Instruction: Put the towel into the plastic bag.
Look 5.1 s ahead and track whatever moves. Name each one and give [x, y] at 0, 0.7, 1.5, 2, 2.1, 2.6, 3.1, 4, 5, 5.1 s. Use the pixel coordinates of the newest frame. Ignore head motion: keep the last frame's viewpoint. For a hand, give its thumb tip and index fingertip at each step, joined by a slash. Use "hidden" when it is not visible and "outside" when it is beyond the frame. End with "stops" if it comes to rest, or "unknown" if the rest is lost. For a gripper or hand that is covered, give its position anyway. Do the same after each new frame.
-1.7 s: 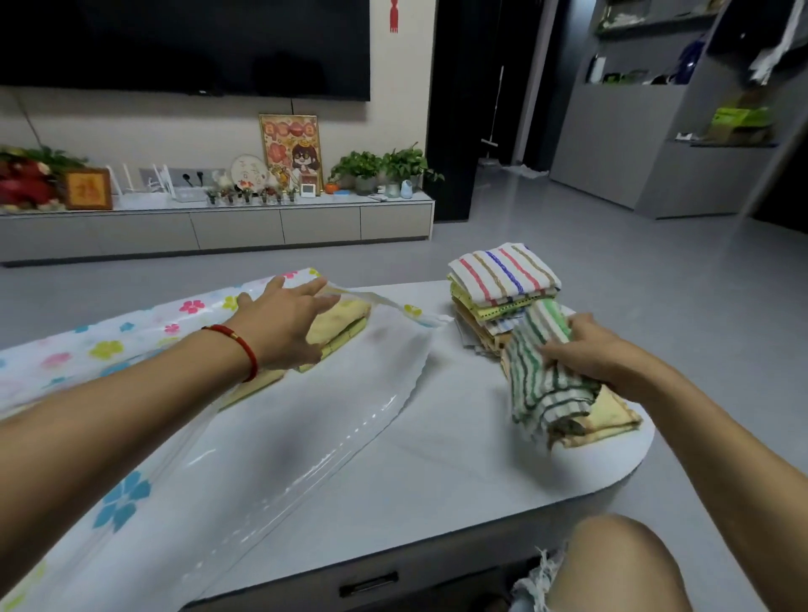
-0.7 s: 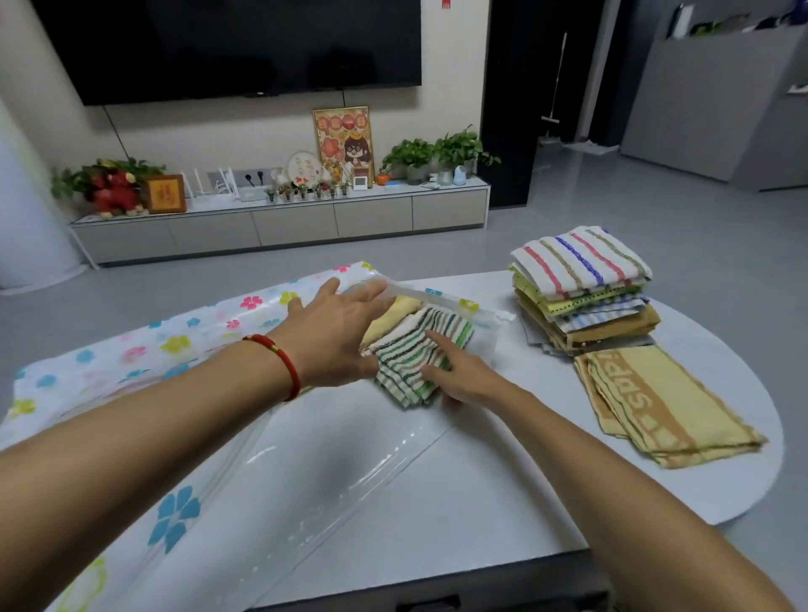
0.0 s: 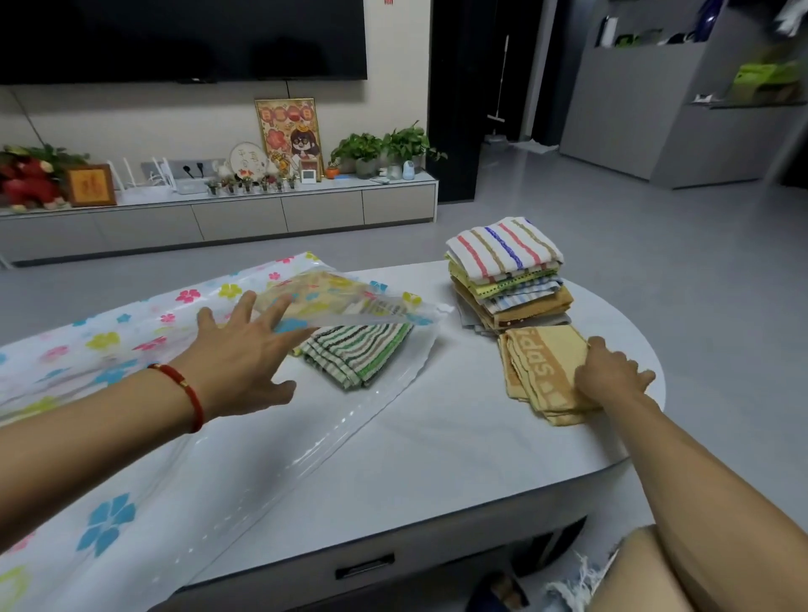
clear floral plastic bag: [215, 423] [143, 424] [147, 423] [154, 418] [154, 420] [212, 369] [197, 380] [133, 412] [132, 430] [137, 427]
yellow towel with tan lettered bands: [550, 370] [302, 443] [229, 424] [247, 426] [247, 426] [247, 426] [247, 426] [247, 426] [251, 420] [256, 419]
white towel with red, blue and tan stripes: [502, 247] [502, 247] [502, 247] [502, 247] [502, 247] [492, 248] [503, 284] [78, 495] [125, 521] [125, 521]
left hand: [298, 384]/[315, 319] [235, 371]/[235, 305] [233, 367]/[231, 304] [254, 369]/[260, 309] [268, 365]/[280, 314] [304, 329]/[312, 291] [257, 358]/[267, 322] [141, 388]/[176, 300] [217, 400]/[235, 326] [249, 387]/[269, 323]
right hand: [587, 368]/[594, 344] [355, 399]/[324, 390] [271, 431]/[254, 431] [319, 417]/[309, 407] [374, 386]/[380, 395] [526, 253]/[533, 239] [514, 265]/[496, 246] [58, 542]/[39, 518] [291, 422]/[288, 410] [364, 383]/[361, 383]

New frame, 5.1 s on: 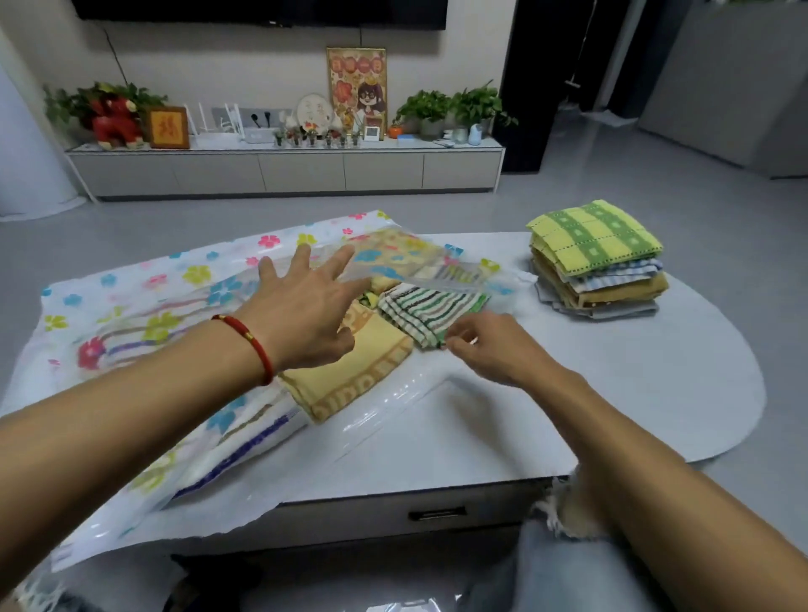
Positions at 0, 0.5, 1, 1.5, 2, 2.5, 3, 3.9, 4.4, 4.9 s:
clear floral plastic bag: [259, 353] [329, 307] [311, 316] [281, 336] [295, 329] [305, 329] [327, 314] [264, 346] [253, 340] [246, 334]
green and yellow checked towel: [593, 236] [580, 231] [604, 241] [421, 340] [421, 274] [429, 293] stops
blue and white striped towel: [616, 274] [616, 274] [616, 274] [616, 274] [616, 274] [616, 274] [590, 244] [610, 329] [336, 303] [334, 336]
left hand: [355, 330]/[376, 272] [428, 290]/[436, 253] [409, 304]/[424, 258] [389, 282]/[407, 213] [385, 279]/[408, 214] [406, 284]/[422, 234] [428, 287]/[443, 239] [334, 333]/[344, 289] [305, 278]/[306, 220] [315, 292]/[321, 234]
right hand: [454, 343]/[448, 342] [601, 231]/[614, 215] [609, 234]/[600, 214] [438, 313]/[419, 291] [447, 295]/[449, 272] [495, 317]/[483, 312] [635, 252]/[628, 244] [624, 299]/[605, 289] [353, 330]/[352, 309] [341, 345]/[360, 327]

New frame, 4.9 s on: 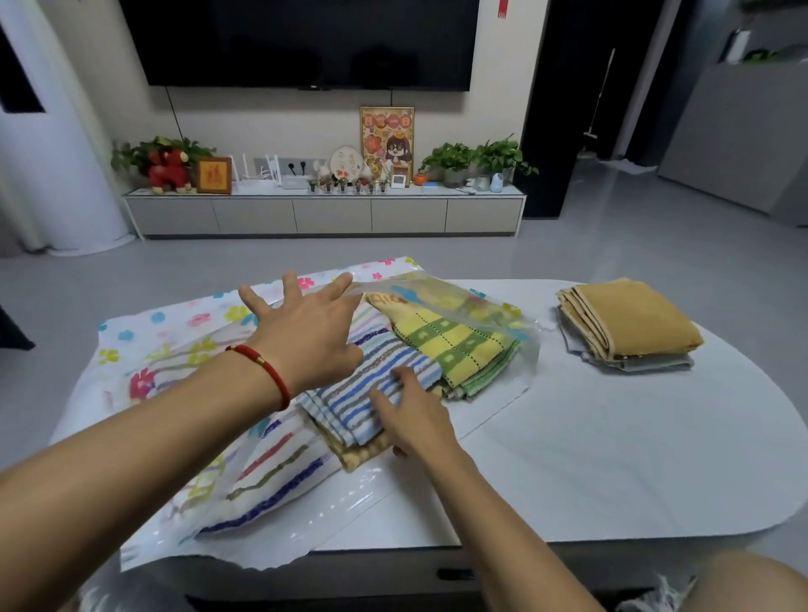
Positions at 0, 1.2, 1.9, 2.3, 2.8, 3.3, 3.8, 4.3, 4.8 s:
clear floral plastic bag: [290, 379] [332, 368] [369, 348] [285, 387] [299, 375] [300, 372] [297, 388] [338, 363] [380, 345]
mustard brown towel: [631, 317] [631, 317] [624, 316] [611, 382] [292, 391] [263, 410] [245, 443] stops
left hand: [356, 340]/[363, 286] [427, 351]/[440, 312] [425, 342]/[430, 310] [331, 414]/[314, 385] [233, 439]/[246, 340] [224, 450]/[252, 344] [336, 411]/[340, 331] [438, 380]/[431, 355] [443, 351]/[437, 327]
right hand: [373, 391]/[392, 372] [606, 343]/[595, 347] [631, 322]/[650, 286] [640, 358]/[618, 334] [310, 388]/[315, 356] [207, 463]/[216, 428] [352, 445]/[335, 428] [633, 341]/[624, 335] [641, 327]/[665, 306]

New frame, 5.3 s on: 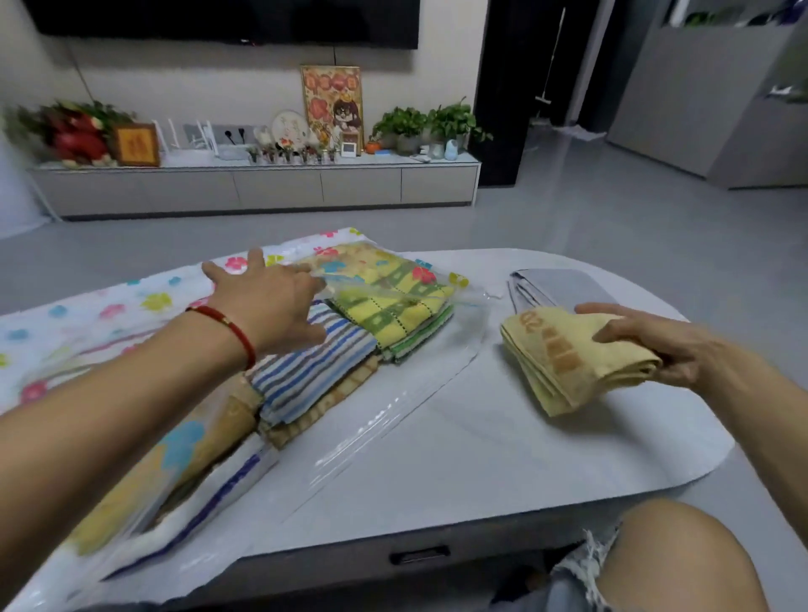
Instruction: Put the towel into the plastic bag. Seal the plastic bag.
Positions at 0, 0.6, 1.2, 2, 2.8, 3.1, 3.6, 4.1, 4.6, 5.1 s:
clear floral plastic bag: [234, 372] [214, 371] [235, 372] [306, 345] [200, 385] [215, 376] [206, 367] [196, 367] [207, 366] [234, 369]
pale yellow towel with orange logo: [577, 356] [321, 299] [330, 322] stops
gray towel: [559, 289] [559, 289] [559, 289] [555, 303] [515, 405] [279, 411] [239, 367] [211, 337] stops
left hand: [326, 332]/[323, 286] [296, 283]/[301, 224] [330, 309]/[336, 267] [359, 313]/[362, 268] [229, 369]/[241, 296] [217, 336]/[235, 265] [196, 361]/[230, 286] [222, 411]/[256, 318] [246, 439]/[275, 358] [287, 483]/[295, 410]
right hand: [594, 339]/[573, 311] [333, 331]/[334, 301] [451, 353]/[447, 358] [578, 313]/[594, 301] [529, 385]/[512, 367] [321, 391]/[308, 361] [234, 423]/[239, 372] [217, 448]/[224, 397] [400, 378]/[398, 357] [430, 413]/[435, 386]

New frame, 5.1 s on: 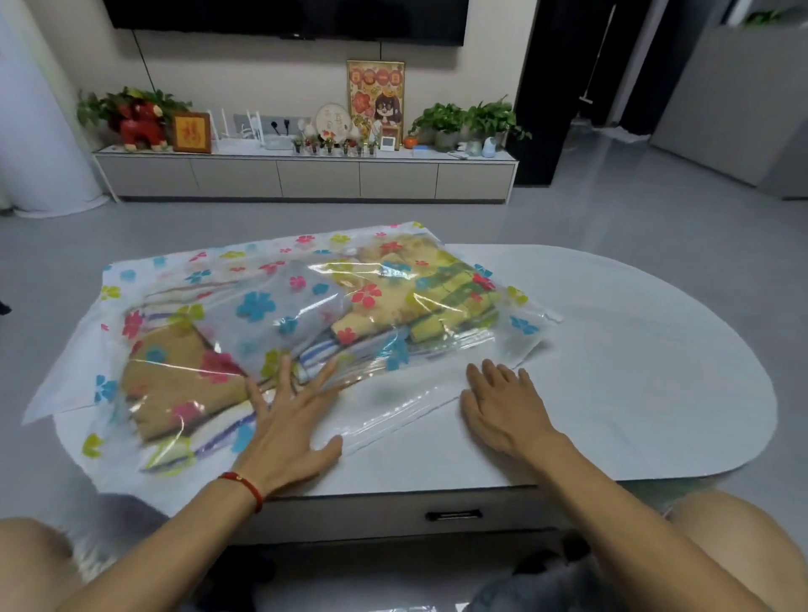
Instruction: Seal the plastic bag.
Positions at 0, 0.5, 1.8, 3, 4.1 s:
clear floral plastic bag: [297, 334] [311, 335] [351, 323] [349, 340] [333, 334]
small blue sealing clip: hidden hidden hidden [518, 397] [372, 411]
left hand: [342, 437]/[350, 375] [311, 423]/[287, 442] [537, 396]/[536, 391] [515, 396]/[507, 397] [367, 414]/[359, 415]
right hand: [469, 390]/[474, 367] [549, 357]/[544, 362] [554, 368]/[571, 385] [528, 393]/[514, 391] [496, 416]/[480, 400]

